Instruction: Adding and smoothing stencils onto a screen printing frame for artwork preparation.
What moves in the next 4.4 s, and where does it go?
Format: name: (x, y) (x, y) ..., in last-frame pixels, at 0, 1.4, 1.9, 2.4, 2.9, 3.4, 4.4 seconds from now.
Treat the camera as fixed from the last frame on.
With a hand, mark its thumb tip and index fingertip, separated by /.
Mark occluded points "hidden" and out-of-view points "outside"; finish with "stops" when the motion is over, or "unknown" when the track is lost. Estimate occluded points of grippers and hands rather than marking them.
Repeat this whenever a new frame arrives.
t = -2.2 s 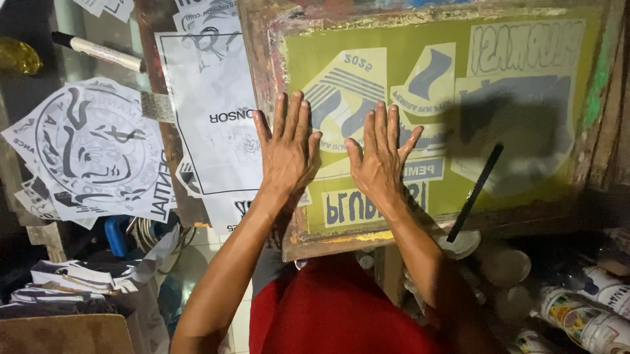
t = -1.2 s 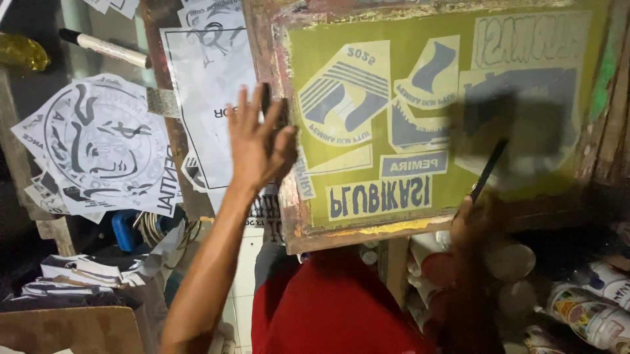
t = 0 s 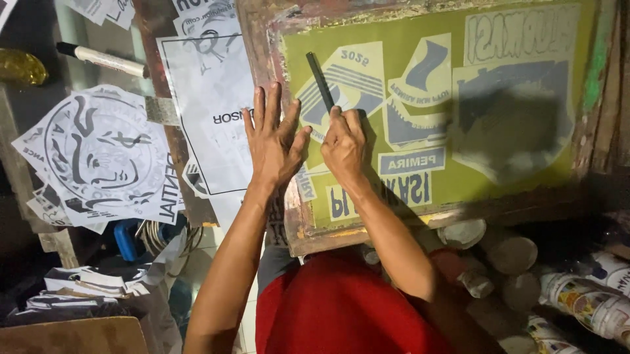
black flat scraper strip: (328, 100) (369, 112) (325, 120) (388, 69) (334, 119) (302, 135) (351, 141)
left hand: (311, 128)/(299, 101) (310, 128)/(299, 100) (310, 128)/(299, 101) (300, 128)/(298, 105) (300, 129)/(300, 106) (283, 124)/(277, 97) (286, 126)/(278, 98)
right hand: (336, 121)/(332, 108) (364, 133)/(366, 124) (328, 140)/(328, 128) (395, 97)/(393, 89) (343, 132)/(341, 127) (308, 150)/(307, 144) (360, 139)/(356, 141)

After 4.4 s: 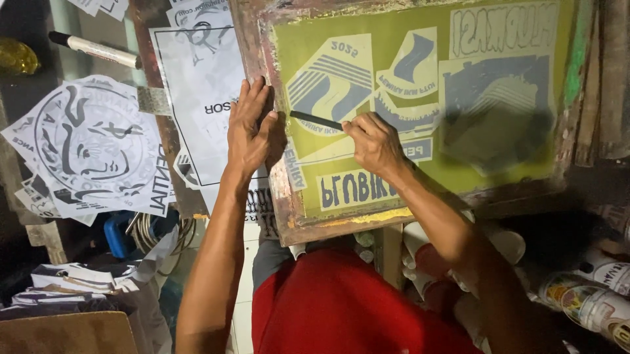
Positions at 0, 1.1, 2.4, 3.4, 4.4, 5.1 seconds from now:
black flat scraper strip: (339, 126) (295, 102) (497, 114) (404, 91) (436, 67) (490, 147)
left hand: (277, 113)/(269, 86) (277, 117)/(282, 96) (421, 87)/(417, 52) (382, 103)/(385, 80) (386, 101)/(385, 83) (380, 171)/(381, 144)
right hand: (350, 128)/(346, 131) (299, 126)/(299, 109) (487, 126)/(500, 115) (400, 116)/(401, 102) (434, 84)/(434, 74) (481, 162)/(491, 153)

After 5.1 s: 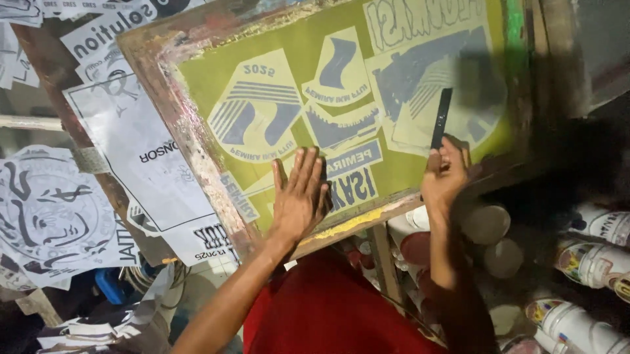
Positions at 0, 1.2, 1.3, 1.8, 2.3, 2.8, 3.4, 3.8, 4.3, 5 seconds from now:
black flat scraper strip: (438, 136) (410, 140) (410, 140) (410, 140) (413, 136) (389, 131) (334, 130) (368, 129) (391, 127) (363, 130)
left hand: (327, 186)/(323, 158) (337, 169)/(327, 135) (337, 169)/(327, 135) (327, 200)/(324, 171) (325, 172)/(318, 146) (320, 144)/(310, 124) (317, 144)/(307, 128) stops
right hand: (434, 151)/(441, 141) (353, 152)/(357, 133) (353, 152)/(358, 134) (376, 161)/(375, 157) (410, 153)/(417, 146) (383, 153)/(388, 144) (343, 146)/(338, 141) (375, 144)/(369, 142) (388, 148)/(389, 140) (368, 148)/(364, 138)

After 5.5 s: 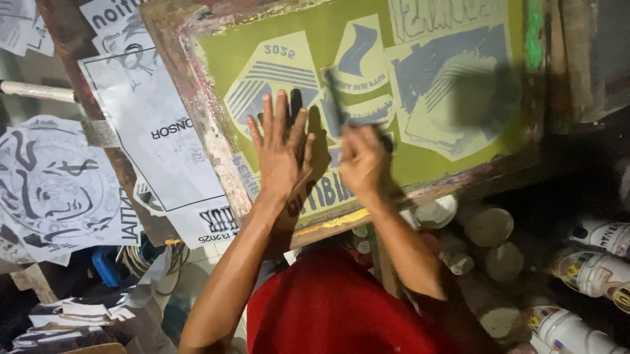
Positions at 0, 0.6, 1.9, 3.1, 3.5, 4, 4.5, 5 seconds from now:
black flat scraper strip: (338, 116) (429, 121) (430, 132) stops
thin triangular paper stencil: (284, 169) (284, 169) (284, 169) (284, 169) (284, 169) (281, 173) (277, 180) (283, 216)
left hand: (311, 131)/(307, 110) (314, 178)/(311, 153) (358, 163)/(343, 131) (271, 209)/(259, 192) (229, 231)/(213, 217) (222, 239)/(208, 224) (229, 235)/(214, 221) (272, 213)/(267, 194)
right hand: (345, 141)/(341, 132) (422, 142)/(428, 133) (371, 146)/(376, 126) (387, 154)/(385, 153) (307, 183)/(296, 184) (297, 171)/(287, 174) (285, 175)/(282, 178) (291, 217)/(290, 218)

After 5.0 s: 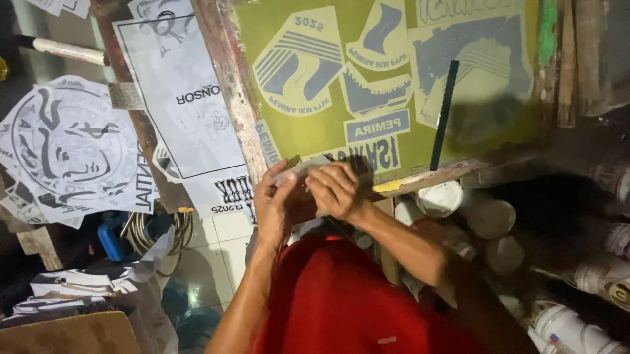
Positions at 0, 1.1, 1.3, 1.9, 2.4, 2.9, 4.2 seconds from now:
thin triangular paper stencil: (310, 165) (323, 156) (321, 150) (319, 140) stops
small paper stencil with dark PEMIRA letters: (266, 144) (266, 144) (266, 144) (266, 144) (266, 144) (263, 137) (242, 170)
left hand: (292, 174)/(286, 160) (309, 164)/(299, 154) (306, 158)/(295, 147) (287, 154)/(282, 145) (248, 158)/(226, 147) (222, 180)/(204, 172) (252, 195)/(236, 167)
right hand: (309, 181)/(308, 182) (352, 150)/(351, 142) (343, 146)/(348, 138) (340, 135)/(345, 129) (334, 145)/(334, 146) (250, 159)/(262, 149) (240, 168)/(244, 161)

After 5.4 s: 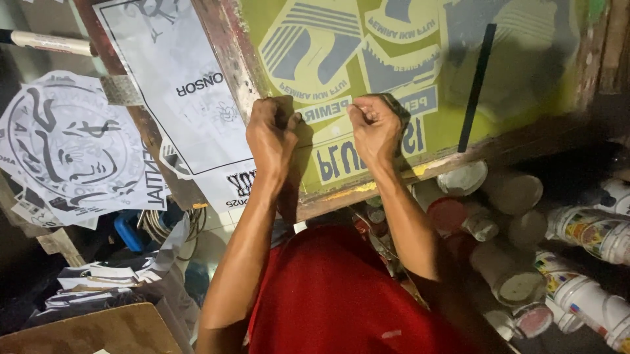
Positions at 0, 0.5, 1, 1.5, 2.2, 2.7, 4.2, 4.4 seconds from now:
left hand: (293, 115)/(283, 107) (257, 121)/(254, 114) (298, 118)/(299, 115) (302, 137)/(304, 137) (269, 144)/(239, 122) (299, 146)/(252, 117) (294, 132)/(288, 113) (302, 132)/(302, 122)
right hand: (353, 109)/(356, 103) (377, 112)/(376, 110) (353, 101)/(352, 101) (394, 117)/(393, 114) (366, 128)/(367, 127) (362, 128)/(364, 126) (433, 140)/(435, 134) (393, 127)/(391, 123)

